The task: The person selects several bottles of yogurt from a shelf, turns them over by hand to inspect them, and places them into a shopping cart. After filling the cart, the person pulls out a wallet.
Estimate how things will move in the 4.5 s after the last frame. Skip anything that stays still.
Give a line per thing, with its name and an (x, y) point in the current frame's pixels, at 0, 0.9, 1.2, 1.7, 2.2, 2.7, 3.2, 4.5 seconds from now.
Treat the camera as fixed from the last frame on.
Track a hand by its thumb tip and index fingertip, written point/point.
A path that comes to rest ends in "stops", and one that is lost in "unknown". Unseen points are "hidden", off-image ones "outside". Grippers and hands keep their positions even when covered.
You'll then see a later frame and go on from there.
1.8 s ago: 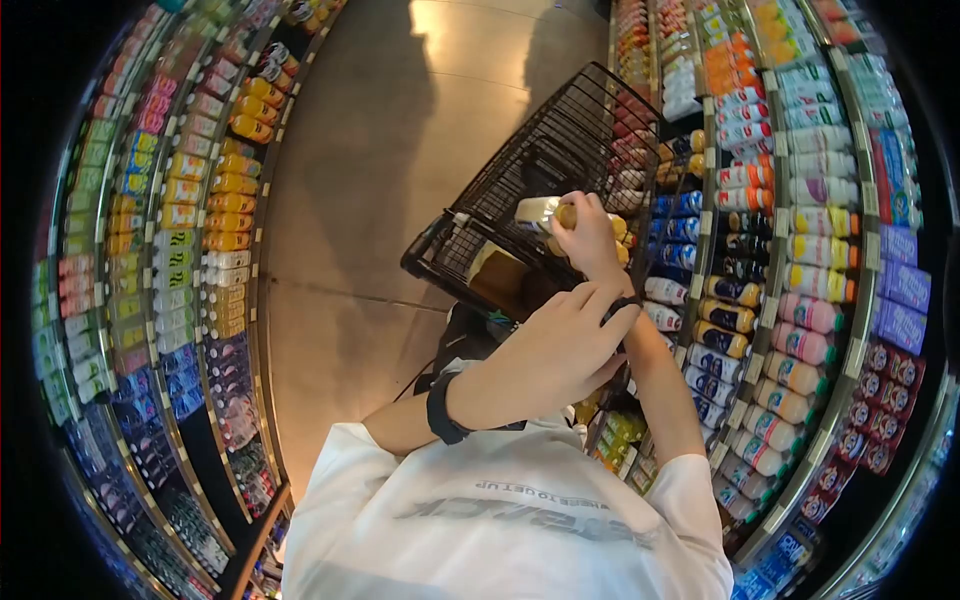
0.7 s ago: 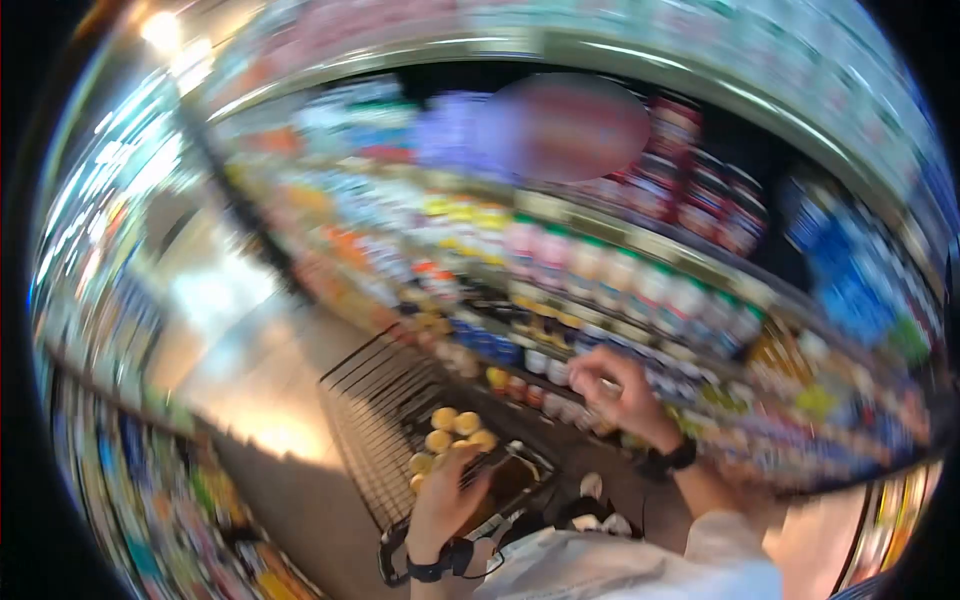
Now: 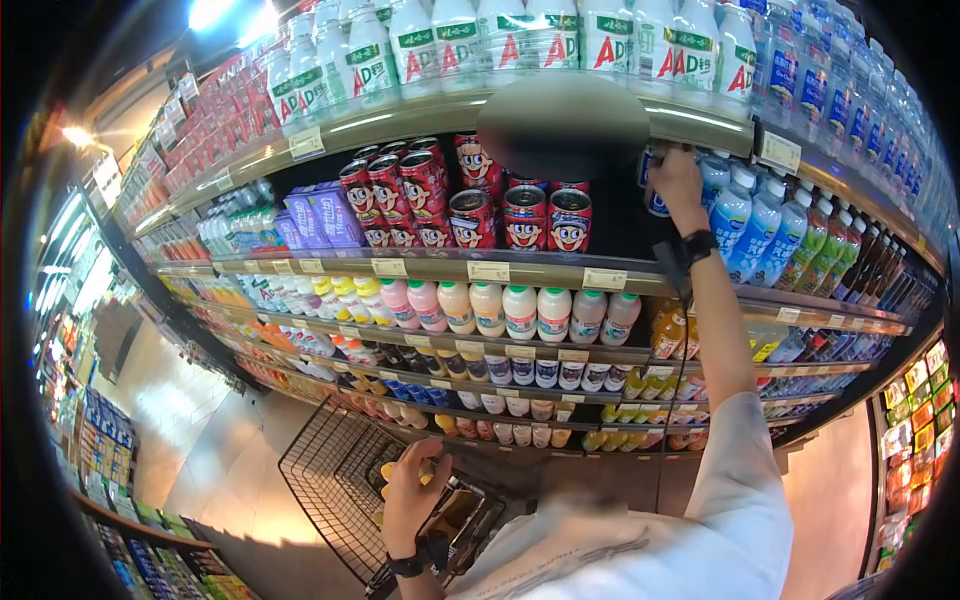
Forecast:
beige yogurt bottle with gold cap: (658, 177) (539, 380) (489, 410) (471, 412) (452, 422) (356, 484) (361, 499) (376, 495)
left hand: (449, 461)/(440, 443) (516, 460)/(454, 389) (497, 444)/(449, 393) (490, 438)/(439, 398) (480, 451)/(424, 409) (401, 528)/(375, 518) (352, 581)/(340, 577) (509, 465)/(507, 445)
right hand: (654, 159)/(667, 146) (558, 376)/(555, 326) (501, 431)/(497, 350) (484, 435)/(473, 356) (457, 428)/(449, 377) (333, 453)/(346, 445) (359, 492)/(350, 488) (620, 173)/(644, 145)

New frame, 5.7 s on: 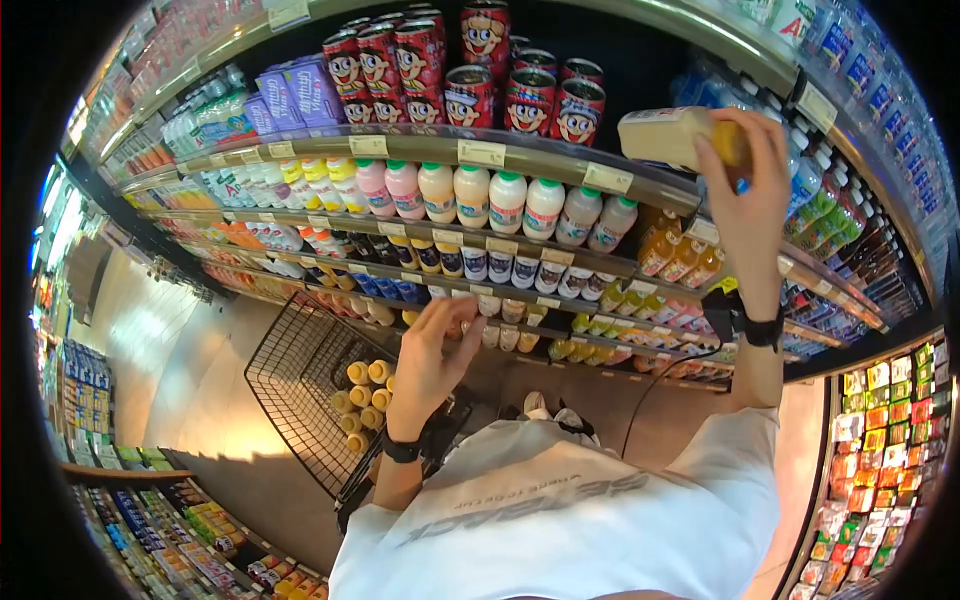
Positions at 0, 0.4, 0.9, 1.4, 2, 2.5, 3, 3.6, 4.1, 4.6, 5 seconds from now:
beige yogurt bottle with gold cap: (678, 139) (557, 291) (485, 310) (511, 292) (535, 287) (510, 291) (508, 306) (502, 315) (519, 305) (555, 299) (582, 301)
left hand: (472, 328)/(476, 299) (525, 332)/(497, 265) (463, 342)/(410, 315) (505, 351)/(448, 292) (550, 354)/(508, 263) (508, 349)/(489, 293) (525, 390)/(495, 302) (529, 386)/(498, 314) (554, 376)/(527, 309) (580, 364)/(554, 287) (592, 345)/(578, 276)
right hand: (705, 140)/(719, 110) (604, 298)/(619, 245) (555, 295)/(551, 242) (571, 293)/(594, 199) (520, 301)/(587, 170) (510, 331)/(556, 179) (483, 366)/(539, 200) (481, 360)/(496, 243) (519, 363)/(522, 256) (570, 353)/(570, 253) (618, 332)/(639, 249)

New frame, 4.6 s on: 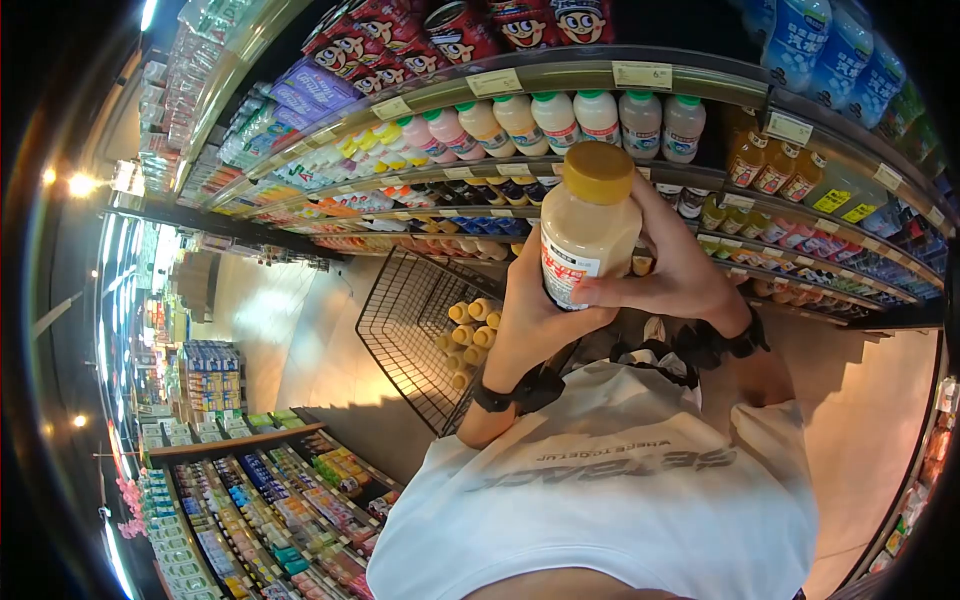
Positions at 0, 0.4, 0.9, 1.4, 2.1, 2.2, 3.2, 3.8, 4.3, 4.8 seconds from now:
beige yogurt bottle with gold cap: (588, 228) (624, 227) (519, 289) (408, 318) (448, 316) stops
left hand: (613, 307)/(580, 215) (636, 282)/(608, 199) (518, 335)/(477, 280) (377, 432)/(366, 419) (307, 479)/(296, 472) (313, 481)/(305, 475) (358, 469)/(351, 455) (369, 460)/(368, 448) (396, 456)/(397, 445) (406, 452)/(403, 440)
right hand: (573, 300)/(571, 175) (654, 267)/(665, 156) (482, 260)/(504, 244) (398, 326)/(395, 314) (427, 321)/(418, 311) (421, 319)/(415, 311) (531, 387)/(527, 373) (545, 389)/(549, 380) (536, 373)/(539, 364) (531, 391)/(529, 380)

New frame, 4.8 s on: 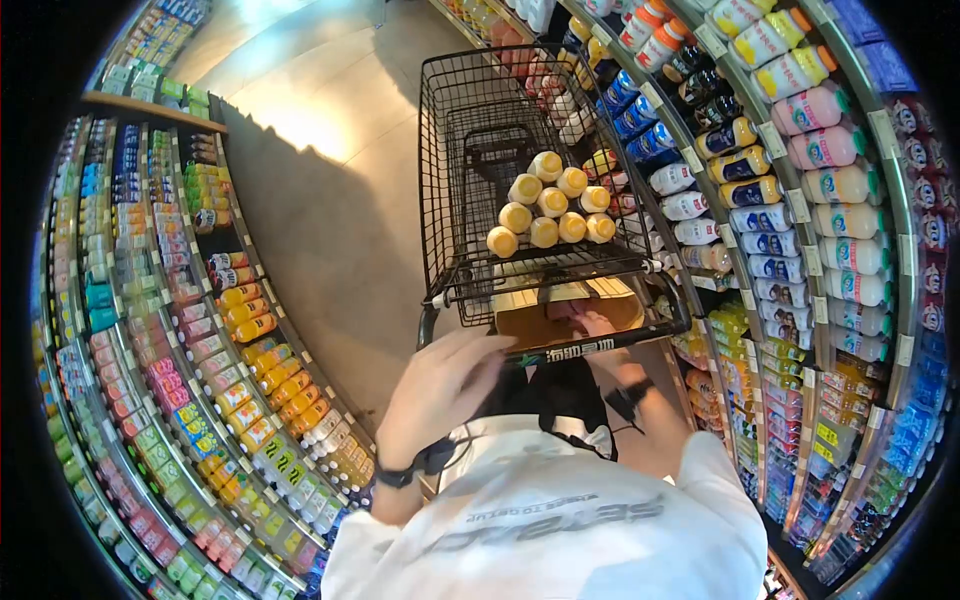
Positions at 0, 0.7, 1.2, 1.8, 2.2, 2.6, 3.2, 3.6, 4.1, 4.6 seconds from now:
gray and pink cloth: (566, 310) (687, 467) (708, 539) (723, 533) (734, 545) (733, 561) (731, 544) (735, 512) (732, 490) (726, 426)
left hand: (493, 364)/(507, 343) (694, 471)/(712, 456) (718, 546)/(728, 534) (740, 544)/(750, 537) (749, 544)/(765, 537) (734, 563)/(769, 548) (721, 549)/(741, 537) (739, 504)/(737, 499) (720, 470)/(732, 450) (733, 408)/(733, 393)
right hand: (576, 329)/(577, 315) (665, 470)/(699, 435) (705, 535)/(732, 513) (714, 530)/(721, 528) (722, 545)/(737, 548) (729, 553)/(747, 555) (722, 551)/(737, 535) (748, 515)/(722, 517) (727, 523)/(758, 509) (754, 432)/(725, 416)

